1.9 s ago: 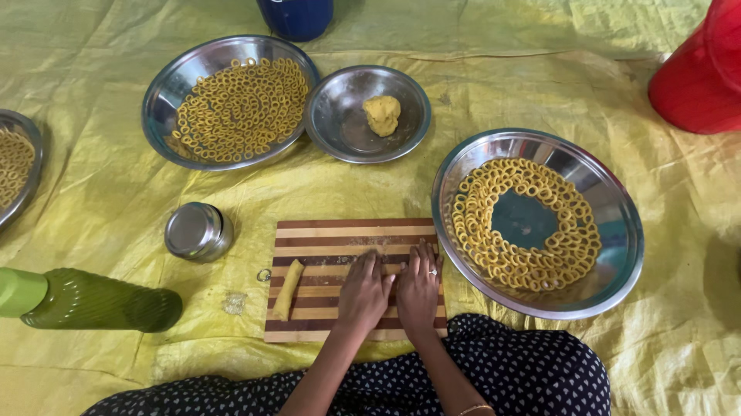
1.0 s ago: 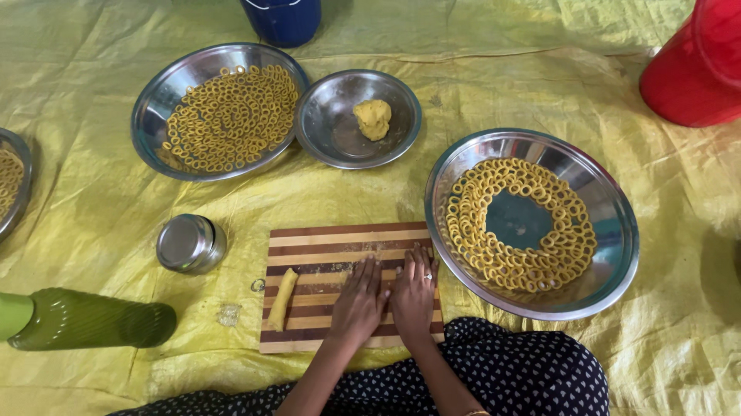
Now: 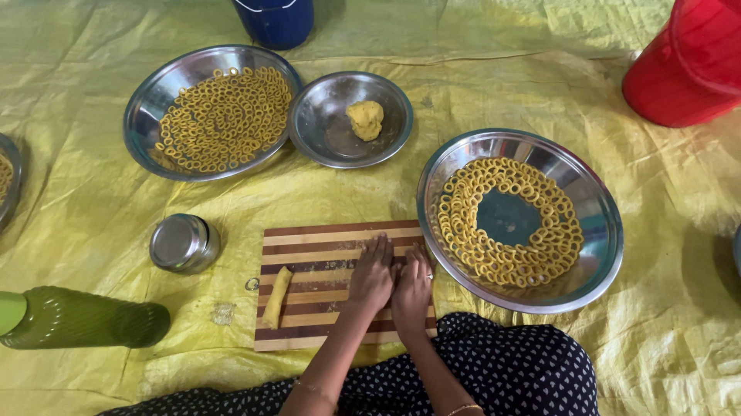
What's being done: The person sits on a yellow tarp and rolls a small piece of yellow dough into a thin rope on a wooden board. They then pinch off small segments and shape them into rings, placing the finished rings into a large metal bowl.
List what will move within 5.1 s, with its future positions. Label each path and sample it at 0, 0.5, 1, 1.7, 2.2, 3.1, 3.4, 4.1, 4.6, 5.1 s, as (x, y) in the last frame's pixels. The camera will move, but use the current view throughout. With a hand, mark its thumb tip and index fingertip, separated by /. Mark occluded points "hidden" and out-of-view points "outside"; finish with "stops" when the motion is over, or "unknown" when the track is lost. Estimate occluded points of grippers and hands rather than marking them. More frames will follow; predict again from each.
striped wooden cutting board: (345, 285) (345, 285) (345, 285) (351, 269) (353, 271) (348, 288) stops
left hand: (397, 259)/(387, 239) (398, 264)/(396, 240) (367, 337)/(361, 301) (359, 269)/(338, 243) (356, 244)/(333, 204) (331, 270)/(317, 228) (343, 271)/(315, 222) (337, 256)/(316, 226) (347, 286)/(313, 225) (344, 258)/(314, 228)

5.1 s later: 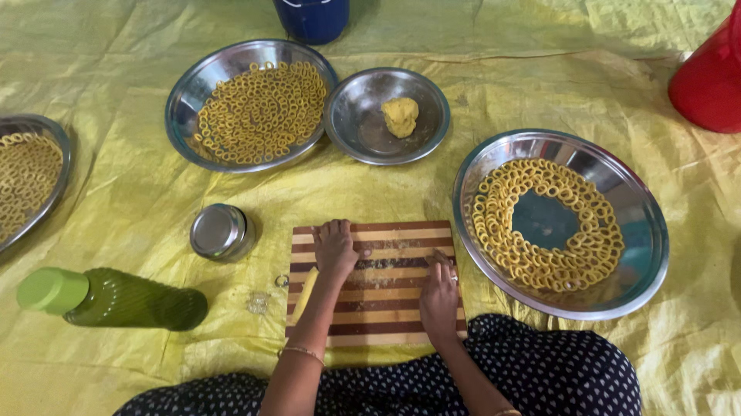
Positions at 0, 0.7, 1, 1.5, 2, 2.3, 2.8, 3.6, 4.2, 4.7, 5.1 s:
left hand: (374, 255)/(345, 225) (374, 291)/(348, 223) (359, 272)/(351, 221) (389, 307)/(367, 274) (392, 298)/(366, 268) (397, 295)/(368, 264) (381, 279)/(353, 249) (364, 221)/(333, 206) (392, 225)/(365, 206) (405, 253)/(379, 232) (373, 284)/(369, 274)

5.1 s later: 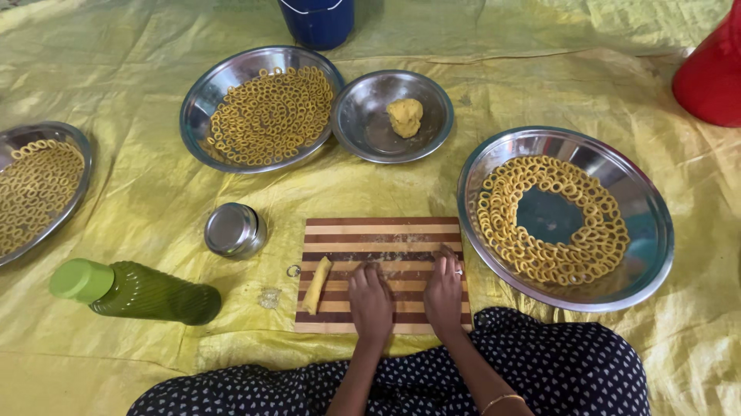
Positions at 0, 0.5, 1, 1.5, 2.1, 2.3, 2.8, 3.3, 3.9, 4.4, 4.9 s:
left hand: (379, 278)/(375, 269) (371, 273)/(373, 258) (371, 271)/(374, 261) (367, 276)/(374, 258) (368, 275)/(375, 256) (366, 270)/(371, 255) (367, 274)/(370, 258) (364, 271)/(374, 256) (366, 273)/(377, 267) (364, 275)/(369, 253) (366, 273)/(376, 257)

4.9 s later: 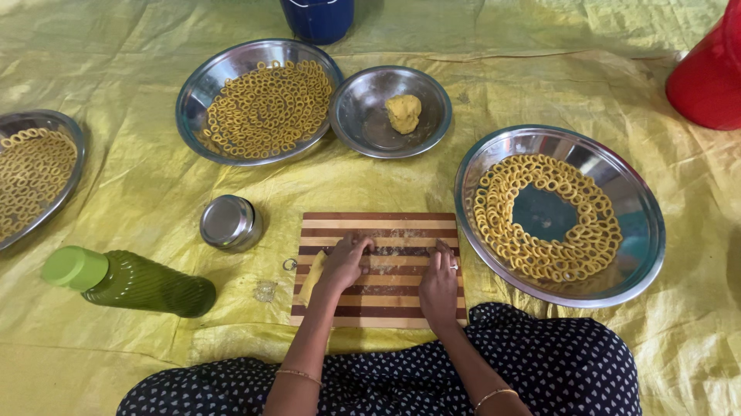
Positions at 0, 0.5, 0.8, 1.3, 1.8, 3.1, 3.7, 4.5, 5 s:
left hand: (362, 267)/(372, 252) (358, 271)/(370, 254) (362, 268)/(372, 258) (361, 270)/(369, 253) (353, 275)/(358, 260) (390, 293)/(371, 268) (391, 293)/(364, 275) (398, 299)/(383, 275) (399, 303)/(379, 279)

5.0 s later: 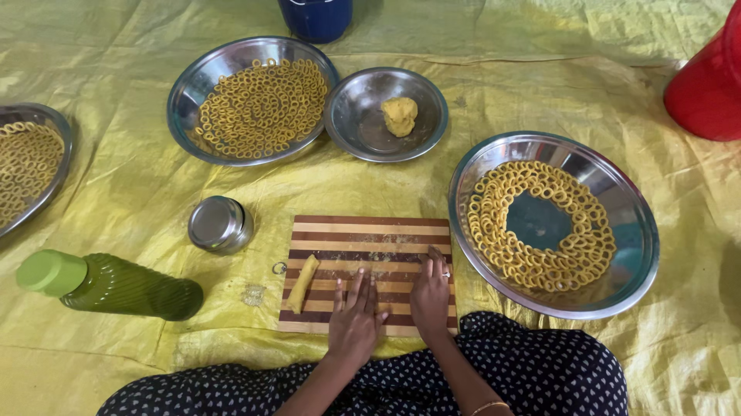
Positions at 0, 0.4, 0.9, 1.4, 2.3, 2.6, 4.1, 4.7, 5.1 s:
left hand: (391, 308)/(372, 283) (403, 283)/(380, 256) (409, 286)/(398, 257) (375, 270)/(361, 244) (378, 268)/(347, 246) (380, 300)/(358, 284) (393, 287)/(375, 256) (329, 297)/(320, 261) (306, 283)/(296, 269)
right hand: (425, 276)/(425, 258) (426, 276)/(426, 259) (427, 274)/(426, 257) (424, 277)/(424, 260) (426, 276)/(425, 259) (426, 277)/(427, 259) (425, 276)/(426, 260) (366, 313)/(367, 286) (353, 328)/(363, 290)

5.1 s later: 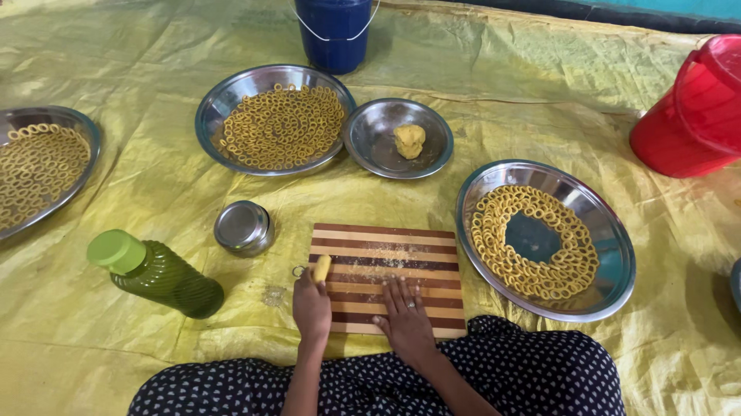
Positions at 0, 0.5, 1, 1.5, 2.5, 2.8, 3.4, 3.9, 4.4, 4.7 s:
striped wooden cutting board: (386, 278) (386, 278) (386, 278) (386, 278) (386, 278) (386, 278) (386, 278) (386, 278) (407, 271) (413, 271)
yellow dough log: (320, 273) (301, 279) (313, 286) (319, 282) (316, 282) (308, 296) (309, 299) (307, 303) (326, 286) (334, 290)
left hand: (320, 282)/(310, 269) (309, 280)/(308, 270) (310, 263)/(315, 264) (317, 260)/(323, 262) (312, 251)/(319, 254) (290, 251)/(303, 270) (300, 253)/(311, 272) (296, 258)/(306, 277) (344, 279)/(339, 285) (352, 294)/(331, 286)
right hand: (369, 322)/(377, 287) (394, 293)/(409, 260) (325, 308)/(336, 298) (375, 274)/(374, 254) (371, 285)/(373, 258) (305, 249)/(314, 218) (427, 250)/(444, 227) (352, 260)/(363, 233) (440, 263)/(458, 241) (366, 323)/(377, 291)

